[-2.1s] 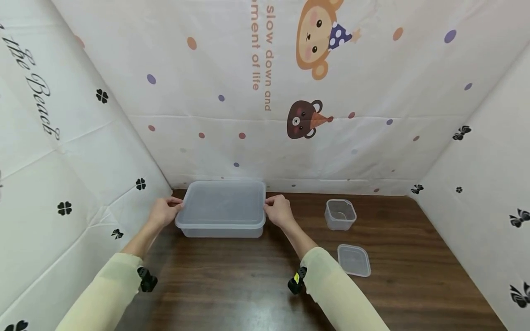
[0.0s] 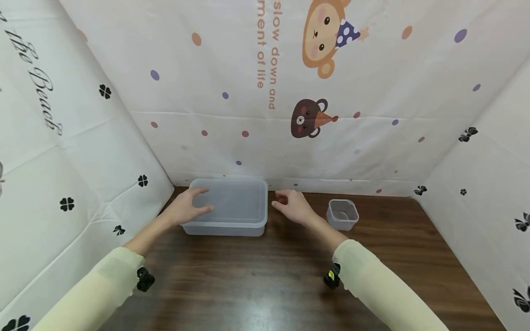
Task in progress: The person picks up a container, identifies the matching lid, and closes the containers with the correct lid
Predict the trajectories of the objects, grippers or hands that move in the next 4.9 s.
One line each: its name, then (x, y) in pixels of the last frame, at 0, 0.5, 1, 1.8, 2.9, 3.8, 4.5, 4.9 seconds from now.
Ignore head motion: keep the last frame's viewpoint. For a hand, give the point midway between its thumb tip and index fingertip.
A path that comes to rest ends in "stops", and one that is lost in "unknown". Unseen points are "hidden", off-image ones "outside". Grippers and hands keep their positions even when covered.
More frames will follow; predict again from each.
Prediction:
left hand: (210, 199) (226, 206) (240, 209) (261, 211) (282, 216) (310, 235) (334, 251) (341, 255)
right hand: (275, 199) (281, 203) (288, 206) (299, 212) (318, 222) (336, 235) (350, 245) (355, 252)

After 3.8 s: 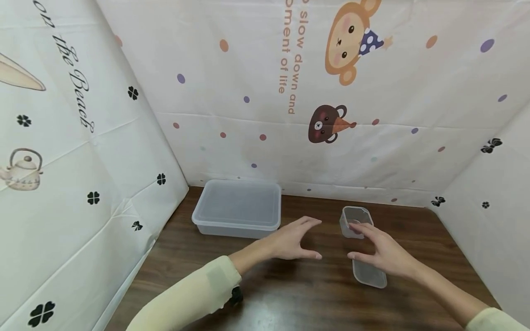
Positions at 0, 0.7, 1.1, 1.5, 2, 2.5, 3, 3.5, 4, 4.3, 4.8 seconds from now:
small clear square plastic lid: (369, 271) (369, 271) (369, 271) (370, 269) (369, 269) (369, 269) (369, 268) (365, 264) (361, 262) (360, 258) (354, 251)
left hand: (325, 240) (349, 257) (356, 261) (363, 266) (365, 267) (364, 269) (363, 268) (358, 264) (354, 262) (351, 258) (345, 251)
right hand: (351, 241) (365, 252) (370, 260) (371, 264) (375, 271) (375, 273) (374, 273) (370, 267) (365, 266) (364, 261) (361, 255)

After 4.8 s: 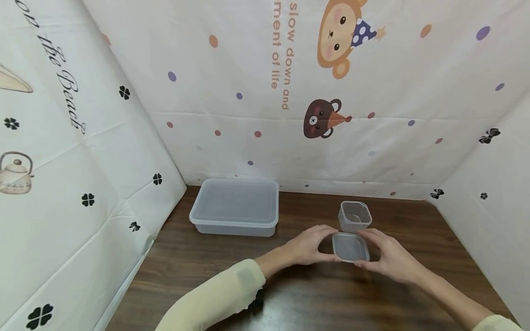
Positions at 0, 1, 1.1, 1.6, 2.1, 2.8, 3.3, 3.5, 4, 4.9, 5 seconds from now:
small clear square plastic lid: (350, 247) (347, 241) (347, 241) (348, 242) (348, 242) (349, 236) (348, 236) (347, 236) (347, 236) (345, 232) (344, 230)
left hand: (343, 247) (338, 240) (338, 240) (340, 242) (339, 241) (337, 237) (335, 238) (334, 239) (334, 239) (333, 230) (333, 228)
right hand: (359, 250) (359, 246) (359, 246) (362, 249) (362, 248) (365, 244) (365, 244) (365, 244) (363, 245) (364, 234) (363, 233)

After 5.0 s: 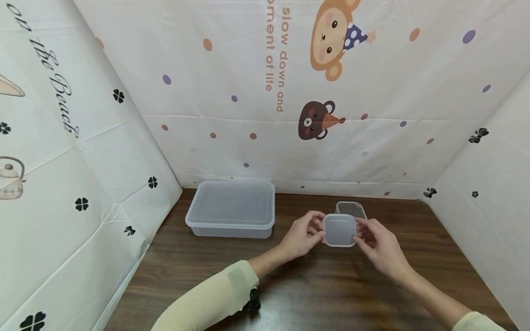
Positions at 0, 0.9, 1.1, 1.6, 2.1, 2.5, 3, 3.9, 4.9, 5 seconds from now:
small clear square plastic lid: (340, 230) (337, 231) (337, 232) (338, 233) (340, 229) (343, 222) (346, 216) (351, 209) stops
left hand: (329, 228) (327, 224) (327, 227) (332, 234) (334, 230) (337, 223) (341, 216) (346, 210) stops
right hand: (358, 233) (351, 237) (351, 238) (351, 240) (352, 235) (355, 227) (358, 220) (364, 214) stops

